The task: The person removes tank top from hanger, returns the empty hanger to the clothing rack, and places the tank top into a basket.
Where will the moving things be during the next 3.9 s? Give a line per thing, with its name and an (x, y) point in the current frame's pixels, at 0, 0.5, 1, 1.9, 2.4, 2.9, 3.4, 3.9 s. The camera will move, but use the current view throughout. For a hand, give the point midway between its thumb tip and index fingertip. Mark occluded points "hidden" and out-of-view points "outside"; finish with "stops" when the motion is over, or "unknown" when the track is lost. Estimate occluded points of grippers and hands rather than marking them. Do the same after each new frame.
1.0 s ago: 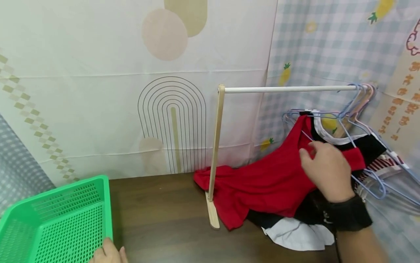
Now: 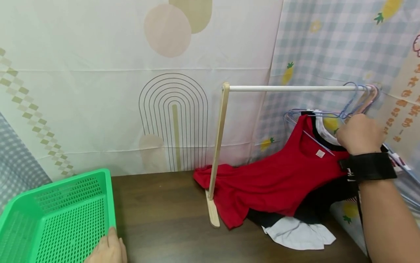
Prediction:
red tank top: (282, 178) (284, 175) (282, 173) (287, 182) (291, 191) (279, 209) (260, 207) (250, 210)
blue wire hanger: (341, 118) (341, 115) (344, 110) (352, 122) (357, 142) (334, 183) (303, 198) (278, 204)
left hand: (118, 232) (120, 228) (122, 225) (123, 228) (124, 228) (128, 228) (133, 226) (183, 221)
right hand: (349, 134) (353, 129) (356, 121) (362, 138) (366, 153) (345, 192) (317, 208) (292, 213)

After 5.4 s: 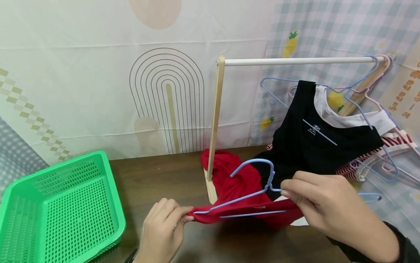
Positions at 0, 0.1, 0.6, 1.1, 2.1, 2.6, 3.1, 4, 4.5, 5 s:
red tank top: (244, 197) (244, 196) (247, 196) (248, 195) (249, 206) (249, 205) (249, 204) (243, 213) stops
blue wire hanger: (268, 190) (270, 188) (275, 179) (286, 169) (318, 138) (334, 132) (359, 128) (323, 126) (294, 115) (259, 96)
left hand: (195, 211) (193, 210) (188, 205) (187, 205) (208, 246) (210, 253) (213, 262) (204, 252) stops
right hand: (285, 194) (286, 193) (292, 185) (294, 181) (315, 158) (327, 151) (344, 145) (321, 145) (299, 132) (266, 113)

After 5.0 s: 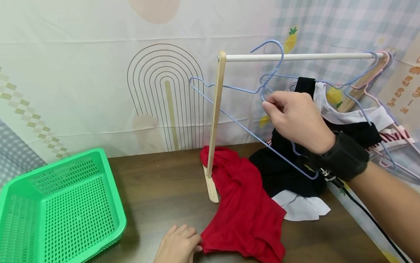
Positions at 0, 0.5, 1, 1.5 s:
blue wire hanger: (260, 93) (238, 92) (228, 94) (228, 97)
right hand: (267, 110) (246, 105) (236, 105) (237, 108)

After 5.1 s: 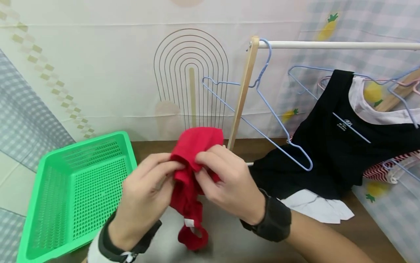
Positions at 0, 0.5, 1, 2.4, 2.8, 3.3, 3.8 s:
red tank top: (192, 175) (109, 153) (90, 174) (107, 200) stops
left hand: (185, 165) (85, 144) (76, 159) (150, 203) (160, 201) (152, 203) (151, 205)
right hand: (197, 166) (113, 138) (100, 164) (172, 207) (256, 185) (356, 126) (400, 84)

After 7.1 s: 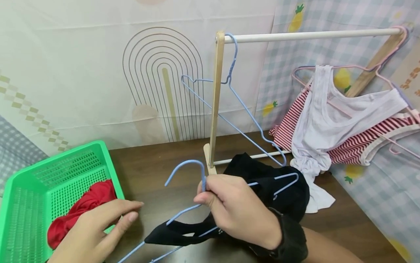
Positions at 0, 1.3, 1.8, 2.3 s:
black tank top: (272, 194) (215, 200) (216, 199) (218, 197)
blue wire hanger: (203, 205) (220, 180) (228, 177) (238, 162)
right hand: (199, 200) (222, 173) (233, 169) (242, 158)

